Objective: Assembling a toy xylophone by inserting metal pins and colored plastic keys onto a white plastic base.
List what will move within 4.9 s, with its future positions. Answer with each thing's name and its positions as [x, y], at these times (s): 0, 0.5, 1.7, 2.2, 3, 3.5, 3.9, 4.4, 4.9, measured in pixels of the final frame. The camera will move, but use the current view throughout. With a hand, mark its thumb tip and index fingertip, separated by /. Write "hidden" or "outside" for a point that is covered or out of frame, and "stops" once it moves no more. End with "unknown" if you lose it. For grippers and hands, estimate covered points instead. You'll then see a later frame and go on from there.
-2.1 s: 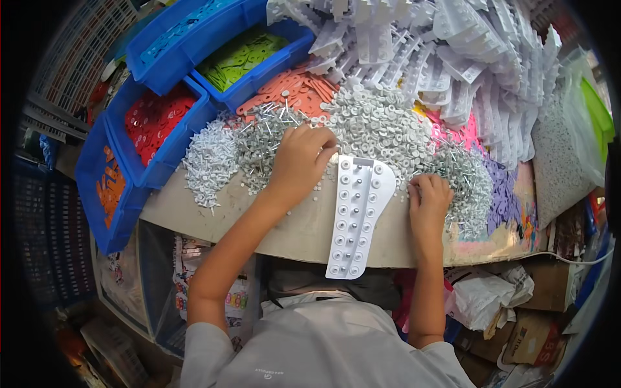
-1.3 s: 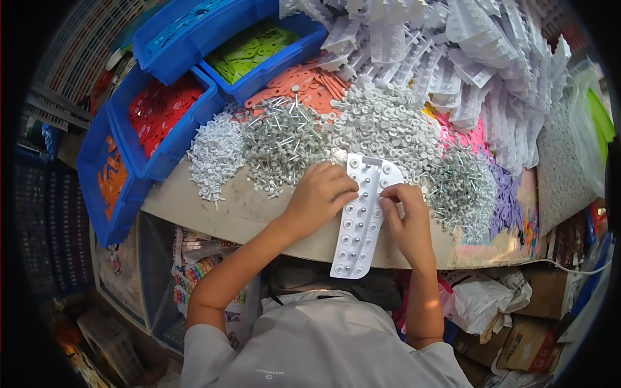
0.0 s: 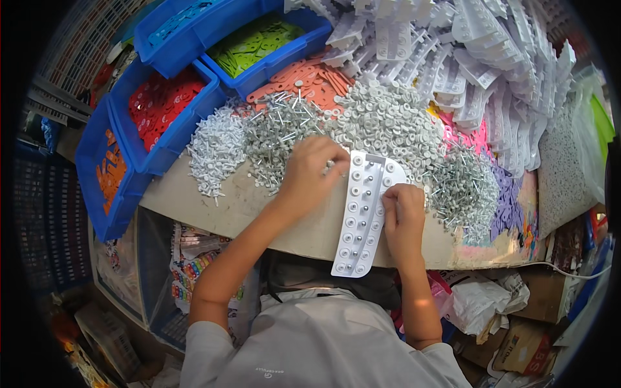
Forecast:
left hand: [344, 168]/[344, 162] [348, 144]/[348, 140] [356, 209]/[355, 201] [343, 155]/[341, 150] [342, 156]/[345, 150] [354, 229]/[354, 224] [351, 227]/[348, 220] [353, 170]/[349, 163] [353, 145]/[353, 138]
right hand: [386, 200]/[390, 195] [391, 200]/[394, 195] [384, 215]/[386, 210] [382, 214]/[385, 211] [411, 185]/[411, 180] [403, 217]/[403, 211] [381, 230]/[382, 226] [375, 229]/[380, 226] [393, 220]/[396, 217]

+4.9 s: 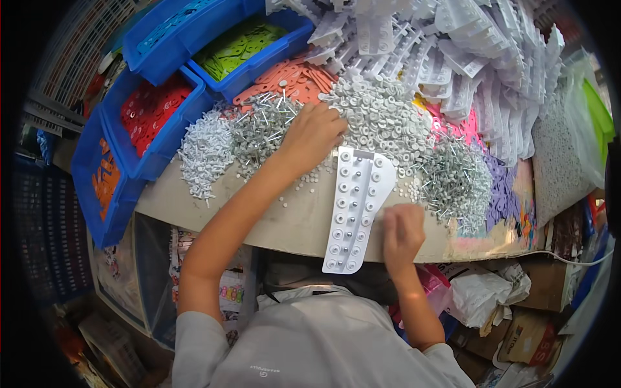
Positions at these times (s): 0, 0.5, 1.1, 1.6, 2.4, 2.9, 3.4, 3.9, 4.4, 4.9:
left hand: [340, 141]/[339, 135] [336, 143]/[339, 137] [331, 140]/[333, 138] [340, 232]/[338, 224] [341, 241]/[335, 234] [320, 145]/[323, 145] [313, 168]/[314, 165] [319, 251]/[305, 255] [284, 198]/[287, 202] [312, 176]/[312, 170]
right hand: [383, 214]/[387, 211] [400, 188]/[403, 184] [371, 240]/[372, 235] [362, 241]/[365, 234] [360, 241]/[366, 235] [386, 220]/[390, 216] [406, 173]/[406, 168] [376, 249]/[375, 245] [361, 254]/[364, 250] [369, 251]/[369, 245]

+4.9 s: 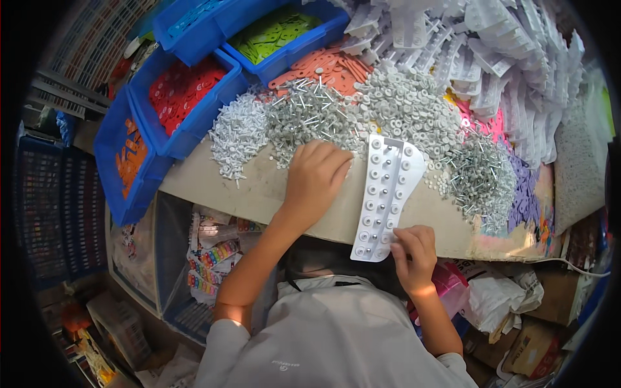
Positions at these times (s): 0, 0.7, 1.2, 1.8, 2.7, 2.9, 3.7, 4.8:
white plastic xylophone base: [384, 197] [384, 197] [384, 197] [384, 197] [384, 197] [383, 196] [388, 180] [385, 188]
left hand: [345, 162]/[345, 156] [359, 135]/[362, 133] [363, 245]/[365, 242] [367, 239]/[363, 235] [360, 129]/[364, 125] [361, 134]/[363, 128] [366, 235]/[365, 232] [315, 207]/[313, 196]
right hand: [395, 241]/[397, 235] [434, 168]/[433, 161] [420, 218]/[423, 213] [381, 260]/[383, 255] [370, 264]/[379, 254] [368, 263]/[375, 250] [377, 245]/[381, 232] [199, 107]/[203, 96]

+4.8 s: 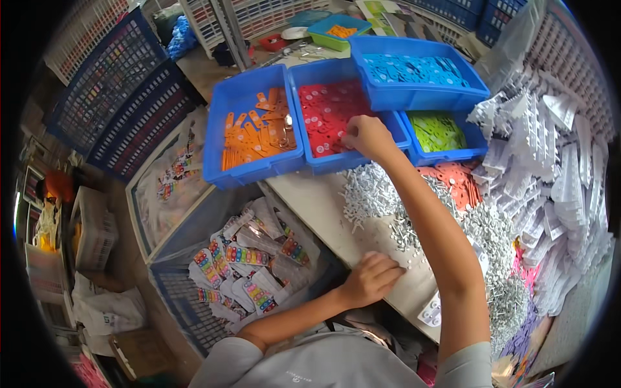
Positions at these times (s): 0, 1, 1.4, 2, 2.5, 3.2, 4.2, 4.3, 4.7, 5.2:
red xylophone key: hidden [416, 150] [473, 246] [455, 254] [461, 258] stops
orange xylophone key: hidden hidden [246, 95] [462, 242] [469, 251] hidden [466, 247] stops
green xylophone key: hidden hidden hidden hidden hidden hidden [450, 126] [464, 149] [477, 272] [453, 281]
blue xylophone key: hidden hidden hidden hidden hidden hidden hidden [377, 65] [408, 71] [429, 254]
left hand: [394, 277]/[402, 269] [269, 137]/[255, 127] [247, 95]/[246, 98] [455, 235]/[449, 236] [462, 248]/[461, 244] [375, 75]/[373, 68] [382, 47]/[383, 54] [380, 44]/[379, 49] [391, 49]/[398, 57] [433, 242]/[432, 236]
right hand: [345, 142]/[351, 135] [420, 146]/[419, 138] [477, 248]/[479, 247] [461, 257]/[464, 253] [459, 257]/[482, 249] [464, 193]/[471, 187] [448, 123]/[443, 121] [464, 148]/[458, 138] [474, 278]/[474, 276] [455, 283]/[460, 281]

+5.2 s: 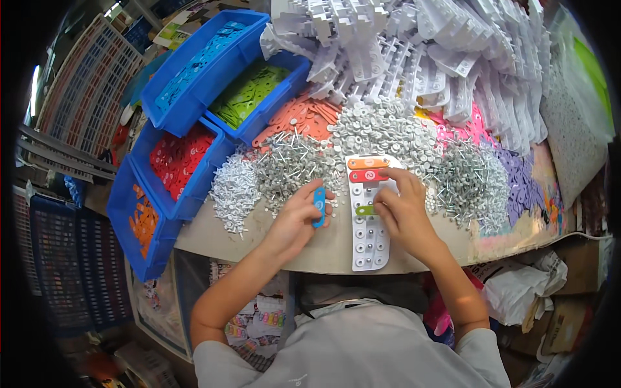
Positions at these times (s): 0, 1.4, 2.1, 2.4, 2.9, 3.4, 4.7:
blue xylophone key: [319, 207] [371, 191] stops
salmon xylophone key: hidden hidden hidden hidden [296, 110] [330, 172] [354, 225]
left hand: [317, 192]/[322, 182] [353, 168]/[346, 156] [299, 118]/[295, 116] [300, 114]/[297, 114] [294, 107]/[290, 103] [321, 173]/[326, 179] [352, 228]/[354, 219]
right hand: [381, 208]/[382, 203] [373, 204]/[391, 175] [436, 162]/[439, 150] [441, 126]/[437, 121] [427, 123]/[426, 117] [428, 126]/[427, 122] [430, 122]/[435, 124]

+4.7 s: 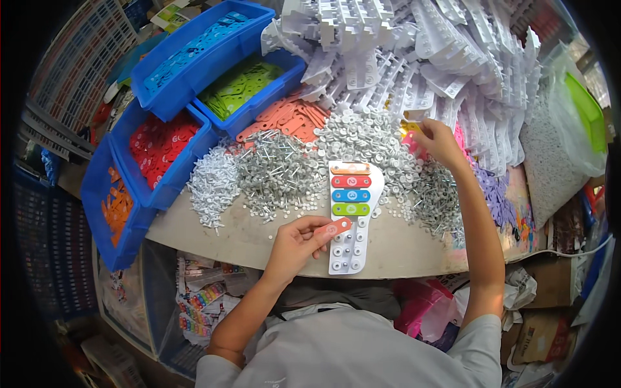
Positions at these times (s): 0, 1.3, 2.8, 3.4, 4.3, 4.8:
salmon xylophone key: [333, 229] [352, 222] stops
yellow xylophone key: [411, 126] [360, 239] [350, 236] stops
pink xylophone key: hidden hidden [408, 143] [362, 269] [353, 255] [346, 254]
left hand: [330, 232]/[332, 223] [343, 220]/[334, 208] [321, 228]/[319, 223] [349, 254]/[358, 252] [329, 248]/[321, 232] [339, 252]/[331, 230]
right hand: [413, 137]/[417, 139] [372, 240]/[374, 238] [412, 140]/[415, 135] [374, 269]/[378, 276] [361, 251]/[365, 249] [356, 248]/[363, 249]

